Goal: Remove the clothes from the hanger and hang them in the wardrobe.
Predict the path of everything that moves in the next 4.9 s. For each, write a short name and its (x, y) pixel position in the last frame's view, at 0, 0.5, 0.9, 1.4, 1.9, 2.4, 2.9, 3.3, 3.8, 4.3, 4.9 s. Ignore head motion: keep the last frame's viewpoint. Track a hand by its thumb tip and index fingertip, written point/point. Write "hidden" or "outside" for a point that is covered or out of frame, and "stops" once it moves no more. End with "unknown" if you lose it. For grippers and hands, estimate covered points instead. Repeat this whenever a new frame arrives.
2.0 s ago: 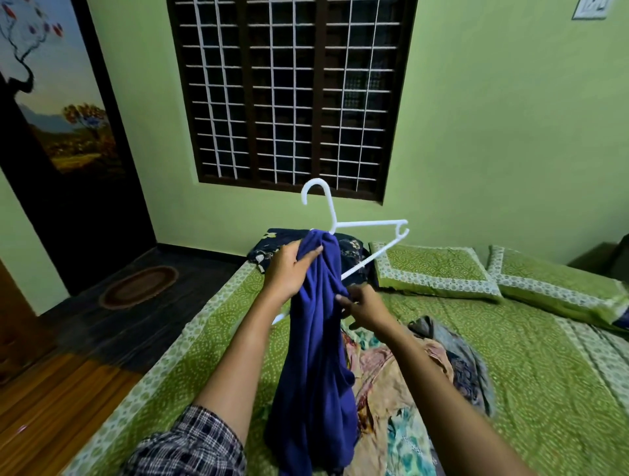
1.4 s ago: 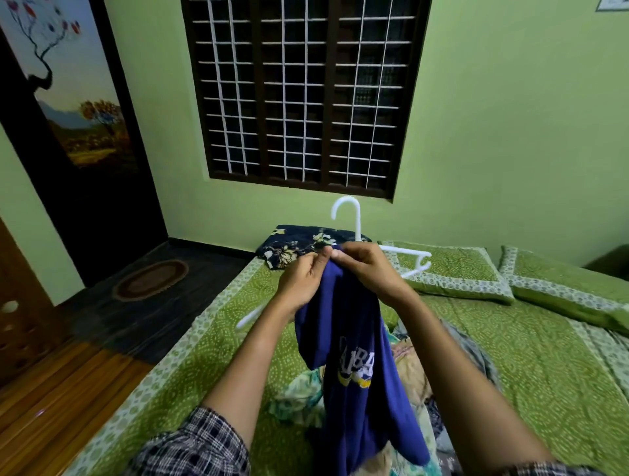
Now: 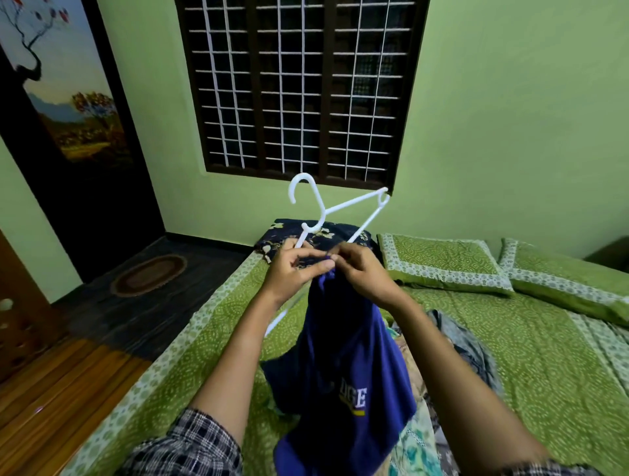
blue Cambridge T-shirt: (344, 373) (332, 364) (341, 346) (364, 365) (371, 372) (364, 368) (348, 348) (353, 358) (362, 360) (365, 357) (355, 358)
white plastic hanger: (320, 220) (319, 211) (274, 212) (289, 230) (297, 251) (337, 268) (331, 252) (336, 253) (358, 252) (388, 243) (386, 250)
left hand: (333, 265)/(330, 251) (314, 242)/(312, 247) (282, 243)/(279, 249) (281, 254)/(276, 259) (285, 279)/(278, 279) (324, 292)/(321, 292) (318, 281)/(318, 273) (343, 284)/(336, 274) (355, 280)/(349, 297) (282, 320)/(291, 310) (318, 282)/(308, 291)
right hand: (330, 257)/(328, 263) (361, 285)/(358, 284) (398, 283)/(389, 279) (398, 251)/(399, 259) (424, 232)/(408, 245) (368, 266)/(364, 267) (326, 249)/(338, 242) (327, 247)/(340, 258) (350, 244)/(361, 255) (385, 237)/(395, 256) (384, 243)/(393, 258)

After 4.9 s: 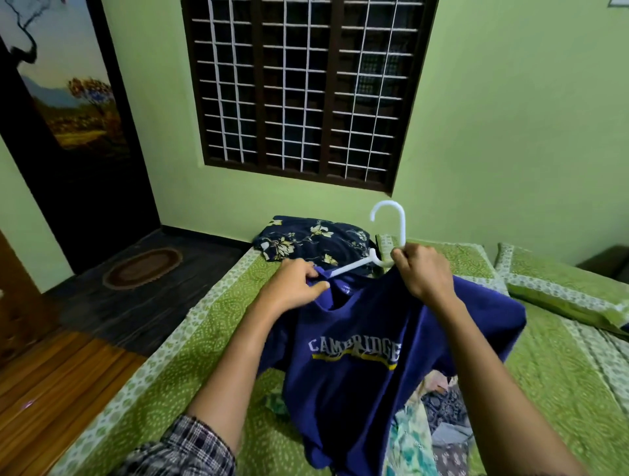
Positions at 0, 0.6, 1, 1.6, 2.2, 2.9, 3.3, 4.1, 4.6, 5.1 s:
blue Cambridge T-shirt: (364, 361) (347, 327) (349, 335) (394, 449) hidden hidden hidden hidden outside outside
white plastic hanger: (397, 253) (376, 201) (386, 199) (407, 246) hidden hidden hidden outside outside hidden
left hand: (327, 284)/(317, 291) (309, 205)/(301, 200) (313, 201)/(305, 210) (341, 256)/(328, 265) outside unknown
right hand: (396, 246)/(404, 261) (410, 234)/(422, 239) (397, 202)/(395, 210) (430, 241)/(423, 250) unknown

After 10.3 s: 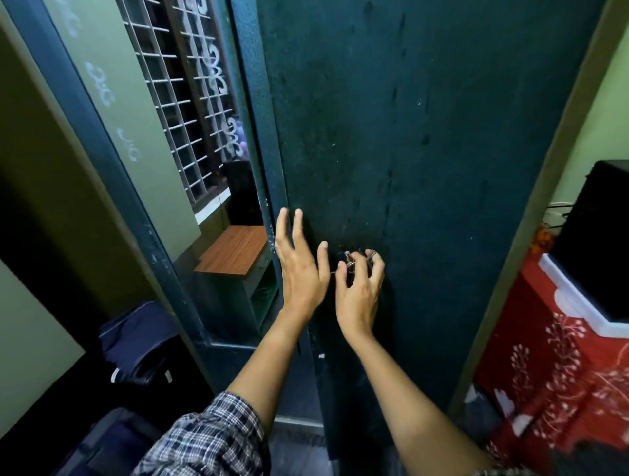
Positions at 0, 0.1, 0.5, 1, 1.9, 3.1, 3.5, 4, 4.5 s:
teal wardrobe door with handle: (413, 216) (419, 218) (474, 292) outside outside hidden hidden hidden hidden
mirrored wardrobe door: (187, 206) (187, 206) (187, 206) (187, 206) (187, 206) (198, 204) (97, 220) outside outside
left hand: (319, 241)/(295, 211) (325, 247)/(290, 215) (418, 334)/(368, 296) outside (445, 271)/(449, 281) (291, 230)/(288, 207) (175, 284)/(161, 259) (23, 313)/outside outside
right hand: (342, 263)/(345, 257) (353, 277)/(356, 268) (450, 374)/(460, 332) outside (445, 315)/(437, 298) (312, 215)/(282, 240) (211, 253)/(185, 292) (91, 259)/(50, 287) (33, 262)/outside

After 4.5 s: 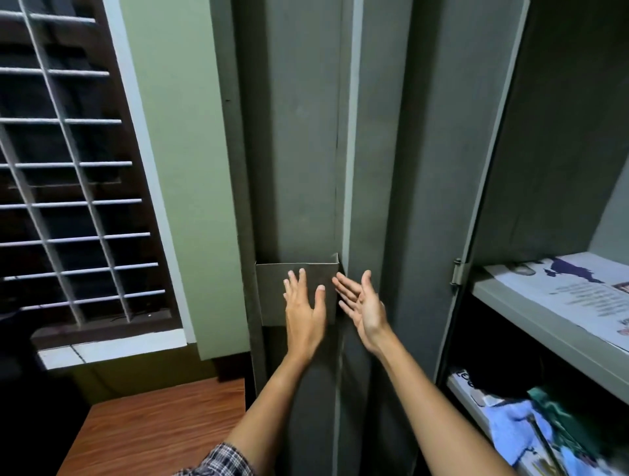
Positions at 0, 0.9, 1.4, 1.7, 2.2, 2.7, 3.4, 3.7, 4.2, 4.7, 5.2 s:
left hand: (320, 285)/(300, 266) (291, 297)/(280, 292) outside unknown
right hand: (364, 273)/(335, 275) (340, 282)/(318, 278) (115, 407)/(69, 421) outside unknown

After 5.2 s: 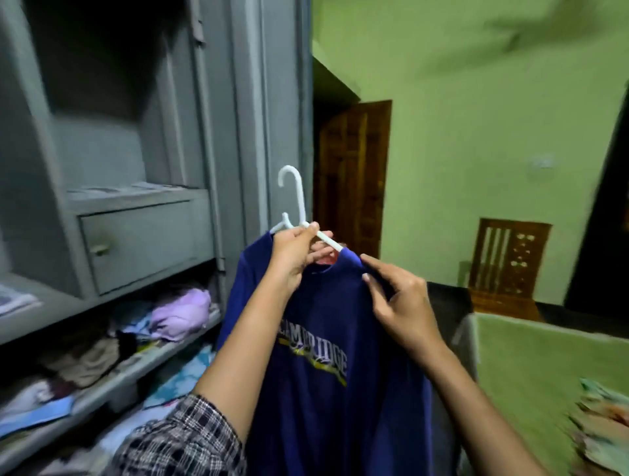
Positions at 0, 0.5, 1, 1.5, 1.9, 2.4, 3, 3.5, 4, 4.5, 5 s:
blue Cambridge T-shirt: (324, 368) (233, 240) (151, 118) (103, 90) (75, 85) (79, 91) (87, 96) (87, 96) hidden hidden hidden
white plastic hanger: (304, 225) (192, 108) outside outside outside hidden hidden hidden hidden hidden hidden
left hand: (316, 226)/(322, 233) (184, 130)/(189, 135) (48, 40)/(36, 29) outside (31, 4)/outside (21, 2)/(35, 15) (69, 68)/(74, 75) (244, 126)/(249, 127) (529, 235)/(530, 234) outside outside
right hand: (366, 277)/(359, 256) (247, 151)/(239, 134) (157, 5)/outside outside outside outside (129, 75)/(114, 94) (288, 113)/(270, 130) outside/(583, 228) outside outside

